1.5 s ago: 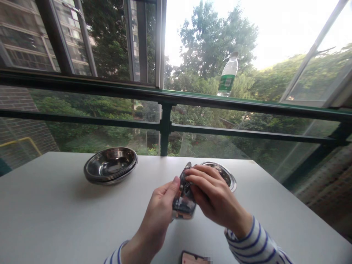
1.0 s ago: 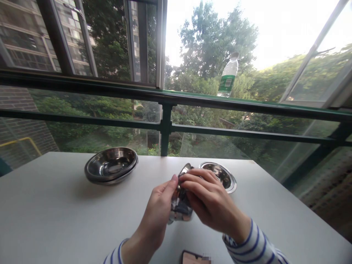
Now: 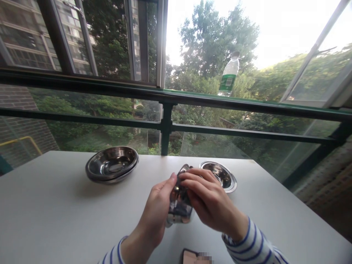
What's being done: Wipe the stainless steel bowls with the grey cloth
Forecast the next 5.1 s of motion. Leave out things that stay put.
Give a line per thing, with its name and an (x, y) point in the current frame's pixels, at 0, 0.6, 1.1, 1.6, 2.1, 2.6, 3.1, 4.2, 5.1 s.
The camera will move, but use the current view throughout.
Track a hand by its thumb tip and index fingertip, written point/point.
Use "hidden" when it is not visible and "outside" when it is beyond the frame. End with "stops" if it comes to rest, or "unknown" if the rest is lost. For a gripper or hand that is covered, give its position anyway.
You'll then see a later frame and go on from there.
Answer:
small stainless steel bowl: (180, 198) (178, 190) (173, 185) (174, 182) (178, 183) (178, 182) (179, 185) (177, 182) (176, 182)
grey cloth: (184, 194) (179, 191) (184, 179) (177, 185) (179, 187) (180, 185) (181, 187) (177, 190) (174, 190)
left hand: (181, 174)/(186, 182) (176, 172)/(184, 174) (169, 169)/(177, 171) (169, 168)/(177, 168) (174, 170)/(181, 170) (174, 170)/(182, 170) (177, 173)/(184, 176) (175, 171)/(181, 170) (173, 171)/(179, 169)
right hand: (190, 193)/(180, 187) (182, 200)/(173, 191) (173, 212)/(164, 203) (176, 205)/(168, 194) (183, 196)/(175, 183) (186, 194)/(177, 180) (187, 192)/(179, 180) (181, 202)/(174, 181) (181, 201)/(171, 185)

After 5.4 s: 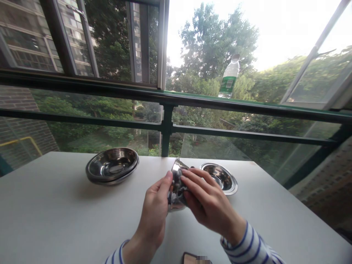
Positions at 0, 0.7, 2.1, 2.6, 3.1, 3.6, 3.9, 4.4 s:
small stainless steel bowl: (178, 186) (176, 185) (178, 183) (182, 189) (183, 191) (182, 193) (182, 193) (180, 186)
grey cloth: (179, 188) (179, 190) (177, 192) (186, 186) (184, 193) (187, 186) (187, 186) (180, 195)
left hand: (174, 172)/(181, 171) (172, 171)/(179, 174) (174, 173)/(181, 177) (180, 177)/(186, 188) (183, 178)/(188, 188) (181, 178)/(185, 189) (181, 178)/(186, 188) (179, 176)/(185, 182)
right hand: (186, 196)/(177, 180) (187, 197)/(178, 182) (187, 198)/(178, 185) (193, 191)/(182, 181) (192, 193)/(182, 185) (193, 190)/(182, 181) (194, 190)/(183, 182) (189, 197)/(178, 188)

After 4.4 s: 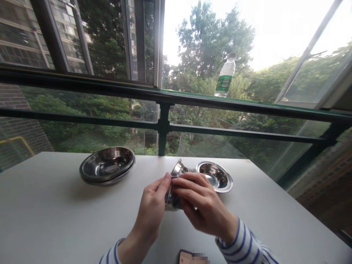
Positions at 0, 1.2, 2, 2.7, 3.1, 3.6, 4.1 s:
grey cloth: (176, 194) (179, 187) (173, 190) (174, 189) (172, 191) (175, 198) (192, 211)
left hand: (175, 175)/(181, 181) (175, 176)/(181, 179) (165, 171)/(173, 170) (166, 172)/(174, 171) (170, 173)/(176, 170) (176, 178)/(182, 174) (168, 183)/(176, 178)
right hand: (184, 196)/(173, 187) (183, 193)/(173, 182) (174, 206)/(164, 194) (174, 208)/(164, 199) (178, 202)/(169, 188) (181, 210)/(171, 194) (198, 234)/(186, 225)

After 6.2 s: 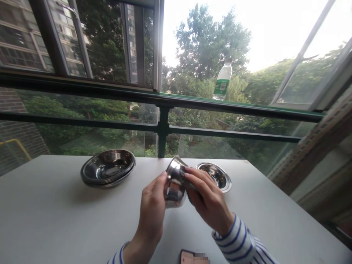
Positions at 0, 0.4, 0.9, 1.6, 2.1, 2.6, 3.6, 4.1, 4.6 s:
small stainless steel bowl: (175, 183) (174, 182) (176, 186) (180, 192) (178, 185) (176, 182) (180, 189) (181, 185) (183, 186)
grey cloth: (186, 180) (186, 184) (186, 187) (182, 188) (178, 191) (172, 194) (184, 187) (179, 197) (180, 197)
left hand: (168, 173)/(175, 178) (167, 173)/(174, 178) (169, 176)/(175, 185) (174, 181)/(180, 192) (173, 179)/(178, 188) (171, 177)/(176, 174) (176, 181)/(182, 179) (176, 182)/(184, 181) (178, 183)/(187, 183)
right hand: (191, 188)/(184, 175) (188, 192)/(181, 174) (189, 193)/(179, 179) (187, 194)/(178, 181) (180, 205)/(170, 190) (178, 204)/(168, 189) (186, 196)/(178, 180) (185, 202)/(176, 186) (185, 203)/(176, 187)

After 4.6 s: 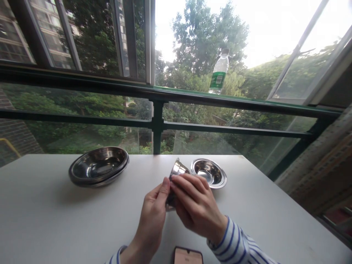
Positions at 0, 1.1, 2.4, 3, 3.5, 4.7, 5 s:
grey cloth: (173, 194) (178, 189) (173, 193) (183, 185) (175, 191) (173, 195) (174, 192)
left hand: (171, 180)/(180, 180) (174, 182)/(181, 183) (164, 178)/(170, 183) (162, 176)/(170, 180) (165, 179)/(171, 182) (168, 181)/(174, 185) (169, 181)/(175, 184)
right hand: (178, 200)/(169, 185) (183, 190)/(174, 176) (178, 202)/(168, 187) (187, 187)/(178, 173) (178, 201)/(168, 185) (182, 197)/(173, 187) (182, 197)/(173, 187)

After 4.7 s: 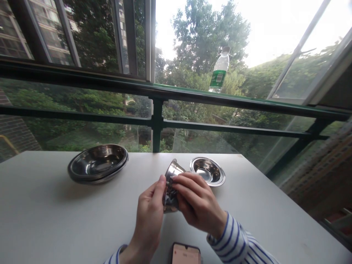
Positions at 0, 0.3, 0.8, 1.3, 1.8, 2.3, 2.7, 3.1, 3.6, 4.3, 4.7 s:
small stainless steel bowl: (174, 185) (174, 185) (175, 184) (176, 186) (174, 189) (170, 183) (170, 178) (169, 179) (169, 183) (172, 178) (172, 179)
grey cloth: (172, 192) (173, 189) (171, 196) (171, 196) (172, 193) (176, 189) (173, 186) (178, 184) (168, 190) stops
left hand: (168, 178)/(174, 182) (168, 178)/(174, 182) (171, 178)/(177, 181) (171, 178)/(178, 179) (170, 179)/(177, 180) (164, 175)/(171, 174) (162, 171)/(169, 175) (162, 171)/(169, 172) (162, 172)/(170, 175) (163, 175)/(172, 179) (163, 176)/(170, 184)
right hand: (181, 194)/(172, 184) (182, 194)/(173, 184) (179, 198)/(170, 186) (180, 196)/(170, 186) (178, 196)/(169, 184) (178, 199)/(172, 176) (178, 202)/(168, 189) (182, 195)/(175, 182) (174, 206)/(165, 194) (177, 197)/(168, 186) (177, 199)/(168, 188)

